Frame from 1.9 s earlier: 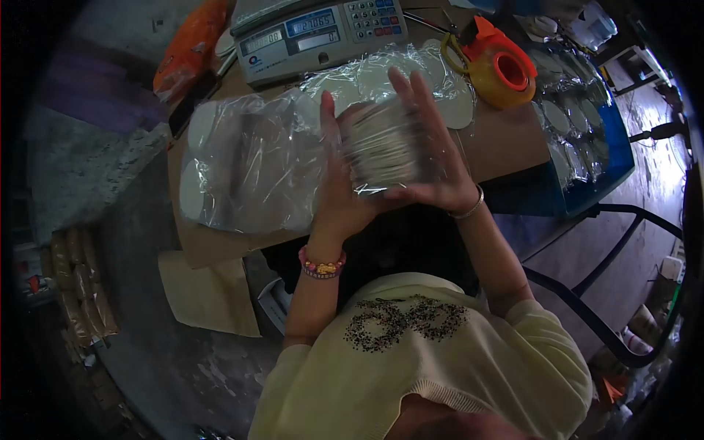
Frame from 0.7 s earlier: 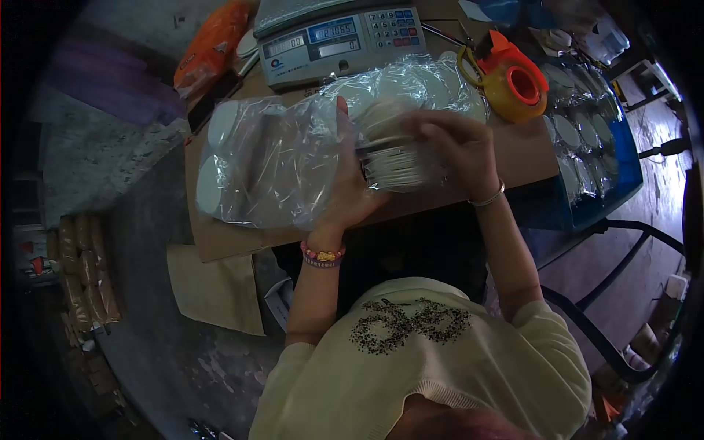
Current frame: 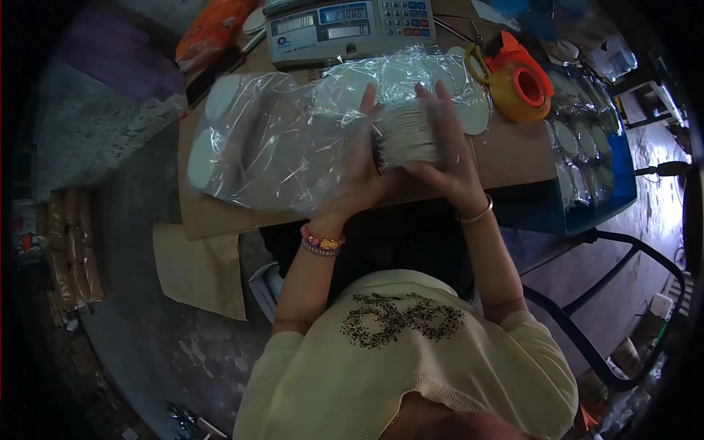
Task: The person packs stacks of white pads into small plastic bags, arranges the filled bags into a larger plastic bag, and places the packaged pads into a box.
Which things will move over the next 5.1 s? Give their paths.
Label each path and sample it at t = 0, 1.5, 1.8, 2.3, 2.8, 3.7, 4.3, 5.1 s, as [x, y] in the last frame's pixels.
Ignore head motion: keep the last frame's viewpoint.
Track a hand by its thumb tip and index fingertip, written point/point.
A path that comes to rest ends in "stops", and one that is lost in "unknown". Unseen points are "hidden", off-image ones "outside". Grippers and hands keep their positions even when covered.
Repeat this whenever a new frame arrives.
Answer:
stack of wrapped white pads: [405, 136] [398, 146] [400, 146] [394, 147] [422, 144] [429, 164] [369, 176] [280, 131]
large clear plastic bag: [267, 143] [267, 143] [267, 143] [267, 143] [267, 143] [267, 143] [228, 153] [262, 144]
left hand: [416, 175]/[366, 89] [397, 183]/[398, 145] [396, 185]/[393, 148] [403, 185]/[354, 113] [439, 189]/[374, 104] [439, 245]/[400, 166] [284, 179]/[285, 164] [357, 205]/[325, 162]
right hand: [406, 171]/[440, 84] [414, 171]/[406, 96] [414, 171]/[406, 96] [417, 165]/[400, 107] [430, 183]/[446, 107] [457, 158]/[439, 134] [369, 156]/[359, 140] [285, 142]/[285, 110]

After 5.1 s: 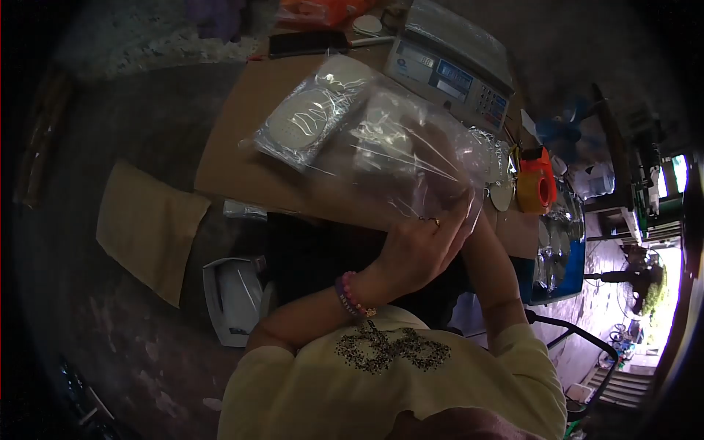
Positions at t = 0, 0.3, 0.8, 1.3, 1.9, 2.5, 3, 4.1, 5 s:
stack of wrapped white pads: [387, 137] [372, 119] [366, 107] [349, 103] stops
large clear plastic bag: [368, 137] [361, 135] [359, 143] [352, 141] stops
stack of wrapped white pads: hidden hidden hidden hidden [567, 268] [567, 268] [567, 268] [567, 268] [554, 273]
left hand: [463, 230]/[470, 189] [462, 239]/[469, 195] [315, 172]/[291, 137] [411, 195]/[408, 159] [473, 220]/[478, 212] unknown
right hand: [397, 150]/[406, 125] [405, 114]/[401, 108] [378, 123]/[383, 112] [453, 261]/[439, 244] [542, 273]/[546, 274] [540, 269]/[542, 271] [540, 262]/[542, 254] [531, 266]/[541, 257] [552, 267]/[548, 276]

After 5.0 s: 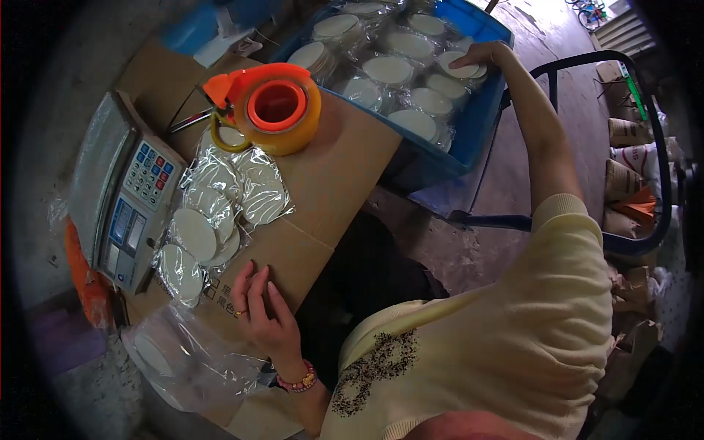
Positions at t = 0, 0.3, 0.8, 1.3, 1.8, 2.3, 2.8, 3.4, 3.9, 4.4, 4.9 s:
stack of wrapped white pads: [460, 66] [453, 60] [515, 35] [434, 19] [426, 18] [424, 15] [395, 121] [213, 360] [211, 341] [217, 340] [223, 328]
left hand: [268, 284]/[264, 270] [268, 287]/[264, 270] [273, 292]/[267, 277] [376, 407]/[387, 389] [370, 381]/[383, 358] [323, 328]/[316, 307] [255, 288]/[220, 265] [263, 348]/[166, 342] [269, 325]/[170, 328] [279, 330]/[172, 320] [275, 325]/[170, 318]
right hand: [449, 67]/[460, 70] [447, 80]/[465, 52] [515, 25]/[509, 27] [432, 27]/[442, 15] [416, 27]/[432, 20] [406, 23]/[409, 4] [435, 143]/[416, 99] [252, 381]/[171, 276] [247, 366]/[177, 262] [260, 368]/[184, 268] [264, 338]/[201, 268]

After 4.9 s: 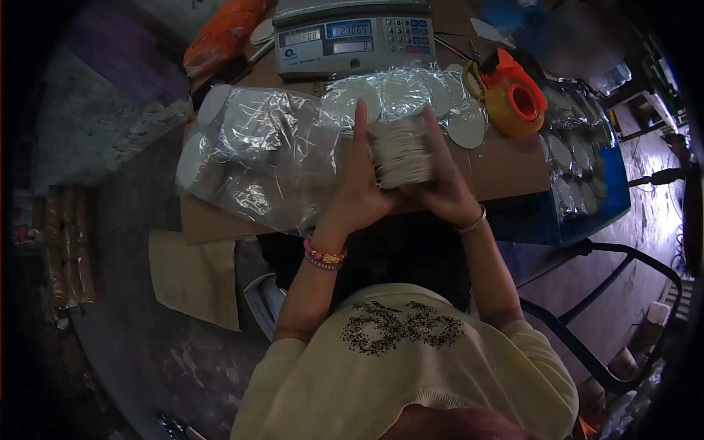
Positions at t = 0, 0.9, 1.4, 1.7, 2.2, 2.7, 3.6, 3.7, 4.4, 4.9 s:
large clear plastic bag: [264, 157] [264, 157] [264, 157] [264, 157] [264, 157] [264, 157] [226, 166] [236, 159] [242, 156] [247, 153]
stack of wrapped white pads: [401, 153] [432, 175] [404, 162] [406, 150] [408, 158] [415, 166] [326, 194] [292, 154] [255, 157] [234, 164]
left hand: [419, 197]/[356, 104] [416, 149]/[414, 150] [417, 200]/[374, 122] [425, 195]/[364, 106] [415, 197]/[372, 110] [413, 209]/[376, 123] [275, 204]/[257, 182] [268, 204]/[252, 182] [323, 233]/[312, 233] [347, 233]/[344, 230]
right hand: [401, 197]/[428, 112] [464, 160]/[431, 146] [412, 200]/[440, 105] [399, 194]/[439, 97] [416, 190]/[433, 118] [426, 197]/[430, 145] [300, 181]/[302, 153] [282, 166]/[282, 140] [250, 150]/[255, 128] [260, 165]/[239, 135]

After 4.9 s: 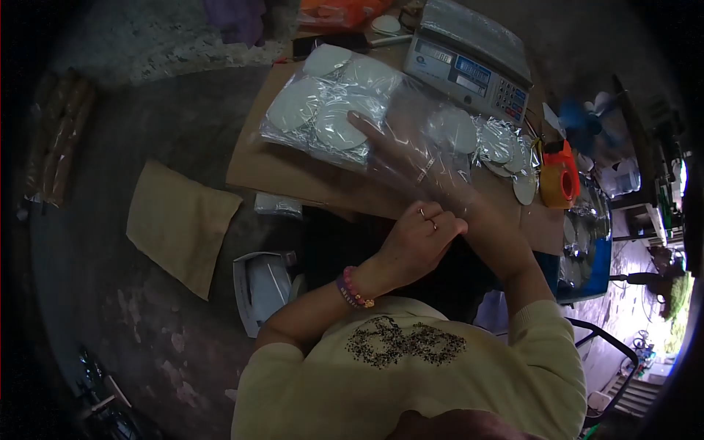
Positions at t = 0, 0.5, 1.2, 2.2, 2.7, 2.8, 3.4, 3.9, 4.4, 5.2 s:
large clear plastic bag: [368, 123] [373, 128] [363, 138] [377, 136] stops
stack of wrapped white pads: hidden hidden hidden [596, 203] [596, 203] [596, 203] [594, 203] [595, 198] [628, 226] [502, 192]
left hand: [450, 235]/[460, 230] [451, 236]/[461, 225] [317, 70]/[300, 59] [412, 149]/[419, 119] [513, 219]/[521, 213] [510, 218]/[517, 214] [501, 209]/[506, 208] [504, 209]/[509, 208] [506, 213]/[514, 208] [486, 220]/[492, 157]
right hand: [370, 141]/[365, 103] [369, 152]/[370, 125] [378, 152]/[375, 135] [525, 236]/[520, 225] [584, 253]/[581, 248] [591, 246]/[588, 242] [598, 203]/[589, 211] [593, 197]/[600, 210] [617, 245]/[614, 236] [498, 223]/[527, 168]

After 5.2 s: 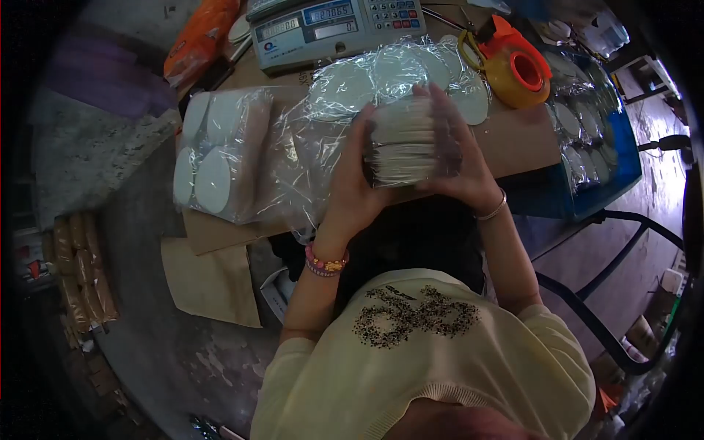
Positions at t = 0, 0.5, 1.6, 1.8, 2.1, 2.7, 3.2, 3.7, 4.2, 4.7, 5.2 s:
stack of wrapped white pads: [405, 143] [409, 142] [406, 138] [403, 139] [405, 139] [404, 131] [409, 134] [411, 135] [410, 137] [419, 131] [420, 132]
left hand: [410, 181]/[370, 108] [432, 183]/[347, 98] [425, 181]/[343, 96] [429, 185]/[344, 95] [428, 186]/[343, 96] [424, 178]/[340, 96] [421, 178]/[341, 95] [434, 181]/[354, 95] [430, 178]/[351, 92] [445, 175]/[339, 81] [425, 177]/[378, 97]
right hand: [417, 185]/[433, 88] [404, 191]/[437, 73] [440, 173]/[435, 154] [441, 179]/[432, 159] [439, 179]/[428, 150] [435, 175]/[454, 111] [403, 183]/[438, 65] [423, 177]/[458, 76] [428, 172]/[438, 123] [407, 194]/[450, 63] [437, 162]/[439, 98]

